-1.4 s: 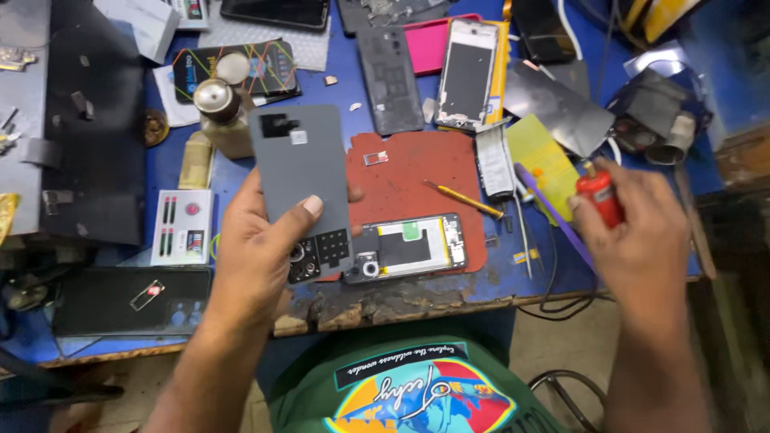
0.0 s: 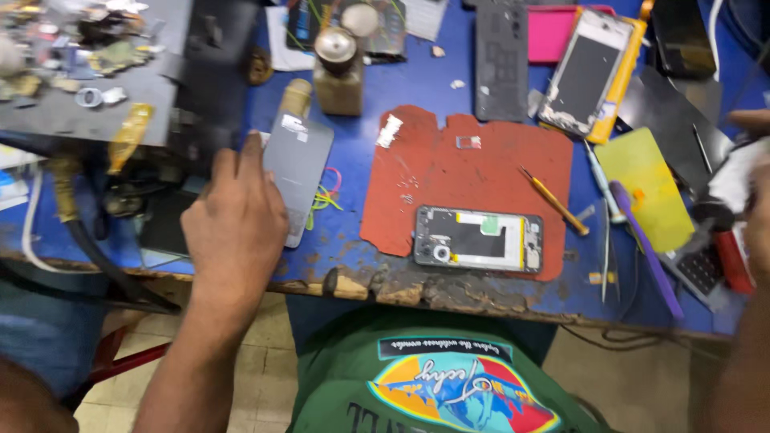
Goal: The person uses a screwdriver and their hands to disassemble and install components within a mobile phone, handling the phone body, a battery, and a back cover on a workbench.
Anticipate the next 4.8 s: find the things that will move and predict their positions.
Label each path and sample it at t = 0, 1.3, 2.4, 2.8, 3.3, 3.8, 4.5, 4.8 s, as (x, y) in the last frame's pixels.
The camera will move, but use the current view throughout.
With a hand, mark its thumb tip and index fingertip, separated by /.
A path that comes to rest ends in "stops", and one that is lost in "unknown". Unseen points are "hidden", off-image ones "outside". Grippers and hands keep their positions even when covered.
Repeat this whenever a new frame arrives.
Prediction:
black and white glue tube: (734, 183) (511, 300) (489, 276) (524, 295) (517, 259) (574, 208) (462, 217) (460, 214)
left hand: (272, 177)/(255, 137) (483, 323)/(485, 283) (499, 302)/(479, 265) (506, 327)/(500, 280) (473, 268)/(460, 250) (376, 250)/(377, 255) (459, 286)/(456, 270) (457, 283)/(453, 270)
right hand: (674, 179)/(674, 136) (527, 338)/(504, 250) (484, 284)/(483, 262) (501, 304)/(490, 278) (514, 273)/(521, 236) (572, 223)/(580, 190) (451, 227)/(455, 199) (452, 223)/(453, 195)

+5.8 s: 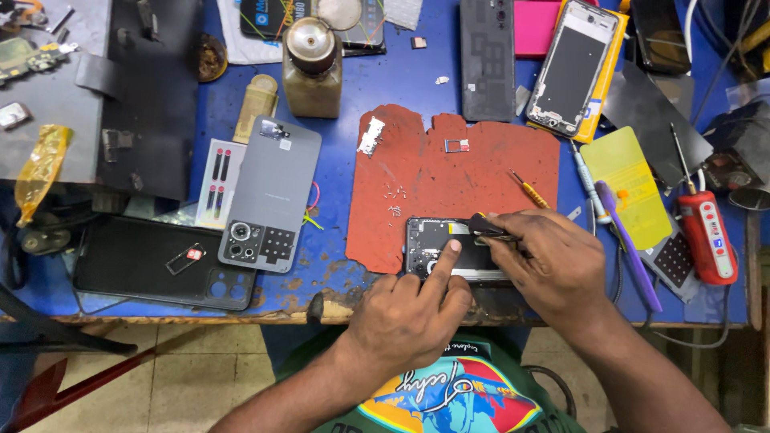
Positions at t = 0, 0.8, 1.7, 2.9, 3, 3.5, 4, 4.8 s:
black and white glue tube: (493, 230) (550, 231) (571, 254) (564, 285) (566, 285) (571, 277) (571, 237) (451, 227)
left hand: (450, 300)/(443, 289) (457, 298)/(441, 287) (467, 294)/(442, 285) (465, 290)/(442, 281) (464, 292)/(443, 281) (461, 292)/(441, 278) (461, 295)/(446, 279) (386, 275)/(377, 264)
right hand: (493, 240)/(500, 221) (546, 241)/(558, 222) (569, 266)/(582, 250) (565, 300)/(573, 274) (564, 299)/(572, 272) (566, 289)/(580, 263) (565, 249)/(577, 224) (445, 238)/(451, 213)

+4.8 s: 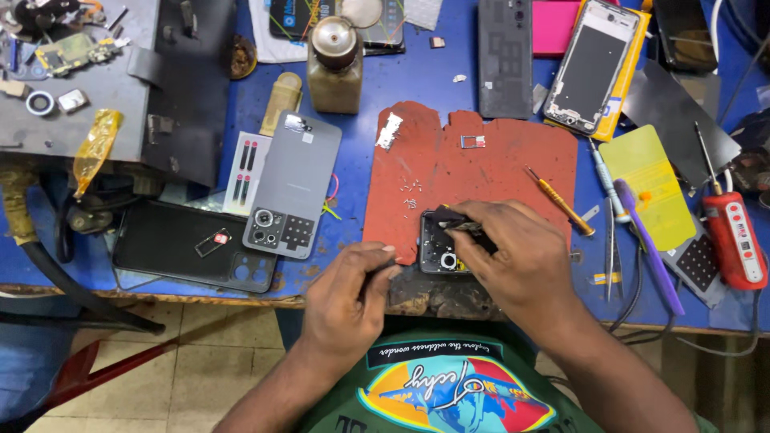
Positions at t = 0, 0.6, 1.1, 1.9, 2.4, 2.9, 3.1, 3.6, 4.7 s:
black and white glue tube: (460, 223) (450, 233) (447, 258) (455, 271) (495, 271) (546, 274) (565, 274) (593, 272) (632, 264)
left hand: (394, 269)/(385, 257) (422, 312)/(423, 295) (423, 312)/(423, 291) (423, 312)/(421, 296) (422, 308)/(420, 296) (421, 307)/(419, 293) (421, 305)/(421, 290) (419, 302)/(419, 285) (507, 250)/(513, 231)
right hand: (453, 234)/(460, 209) (450, 248)/(456, 224) (449, 274)/(455, 248) (462, 290)/(467, 264) (494, 293)/(501, 268) (535, 293)/(546, 269) (555, 294)/(566, 269) (579, 292)/(592, 267) (617, 264)/(599, 229)

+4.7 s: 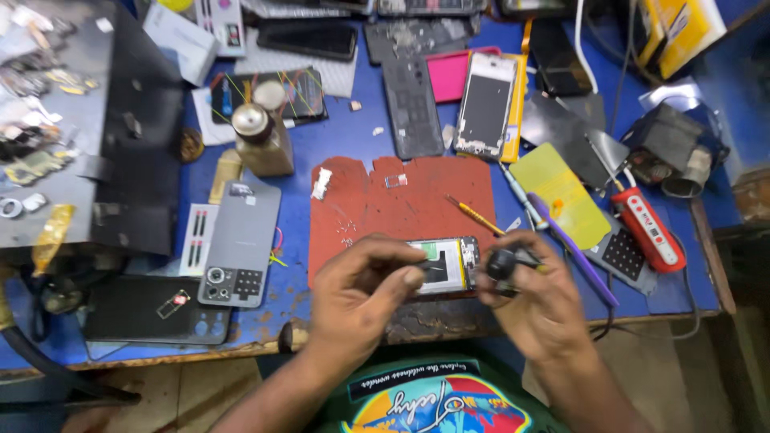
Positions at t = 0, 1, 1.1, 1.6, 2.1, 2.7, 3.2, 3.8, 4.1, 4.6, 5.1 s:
grey phone back cover: (239, 244) (239, 244) (239, 244) (239, 244) (237, 230) (317, 250) (384, 268) (381, 323) (408, 300) (450, 263) (419, 266)
black and white glue tube: (510, 267) (473, 259) (490, 263) (593, 201) (607, 197) (603, 221) stops
left hand: (414, 273)/(416, 257) (430, 262)/(429, 263) (427, 267)/(420, 265) (306, 255)/(271, 232) (259, 260)/(199, 215) (344, 350)/(343, 315) (298, 293)/(282, 252) (306, 294)/(316, 316) outside/(331, 427) (294, 306)/(301, 295) (337, 295)/(340, 275)
right hand: (518, 271)/(504, 244) (486, 268)/(476, 238) (485, 274)/(491, 243) (577, 213)/(598, 196) (592, 202)/(623, 188) (414, 345)/(411, 293) (402, 284)/(385, 266) (409, 342)/(382, 322) (434, 384)/(405, 359) (472, 322)/(455, 276) (438, 301)/(411, 277)

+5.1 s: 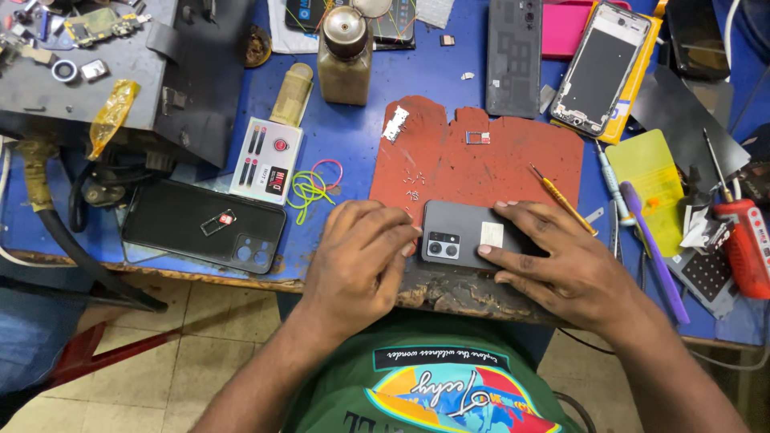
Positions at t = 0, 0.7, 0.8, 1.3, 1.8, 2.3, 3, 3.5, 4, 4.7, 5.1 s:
grey phone back cover: (487, 238) (485, 230) (484, 229) (484, 218) (482, 219) (483, 219) (473, 218) (470, 219) (478, 223) (480, 213) (488, 218)
left hand: (400, 252)/(411, 231) (405, 281)/(426, 253) (407, 281)/(425, 256) (411, 279)/(430, 253) (413, 283)/(429, 255) (411, 285)/(437, 253) (399, 271)/(438, 235) (411, 278)/(434, 243) (416, 279)/(432, 253) (452, 266)/(456, 240) (474, 263)/(482, 219)
right hand: (502, 280)/(482, 249) (499, 277)/(478, 246) (499, 276)/(478, 245) (471, 277)/(457, 243) (465, 278)/(453, 244) (471, 279)/(456, 247) (491, 256)/(479, 237) (467, 269)/(453, 248) (470, 276)/(451, 251) (483, 257)/(474, 228) (505, 277)/(503, 247)

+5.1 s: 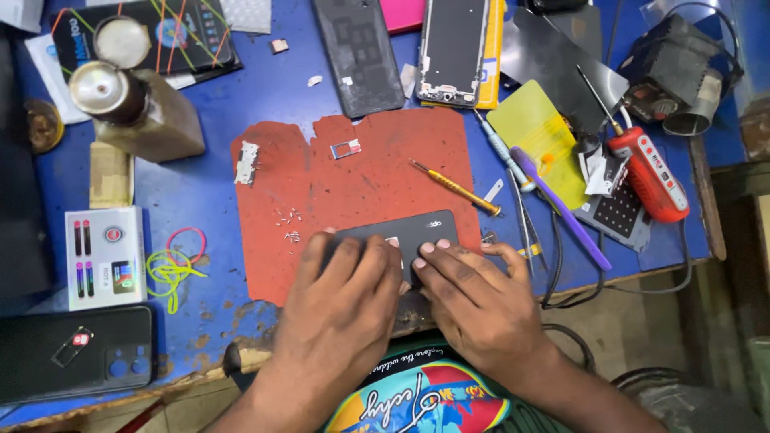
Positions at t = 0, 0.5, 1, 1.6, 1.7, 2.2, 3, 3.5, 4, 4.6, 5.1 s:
grey phone back cover: (392, 247) (400, 249) (398, 261) (382, 237) (385, 235) (399, 239) (393, 239) (388, 236) (381, 237) (397, 243) (415, 257)
crumpled white cloth: hidden hidden hidden hidden hidden hidden hidden hidden hidden outside (674, 112)
left hand: (394, 295)/(390, 244) (421, 288)/(444, 236) (438, 288)/(442, 273) (456, 275)/(453, 267) (459, 274)/(452, 266) (456, 249)/(455, 239) (454, 250)/(453, 238) (451, 246)/(452, 236) (444, 249)/(446, 240) (440, 269)/(443, 260) (430, 275)/(449, 259)
right hand: (434, 292)/(422, 265) (457, 298)/(452, 283) (517, 244)/(524, 234) outside outside outside outside outside outside outside (700, 78)/(702, 94)

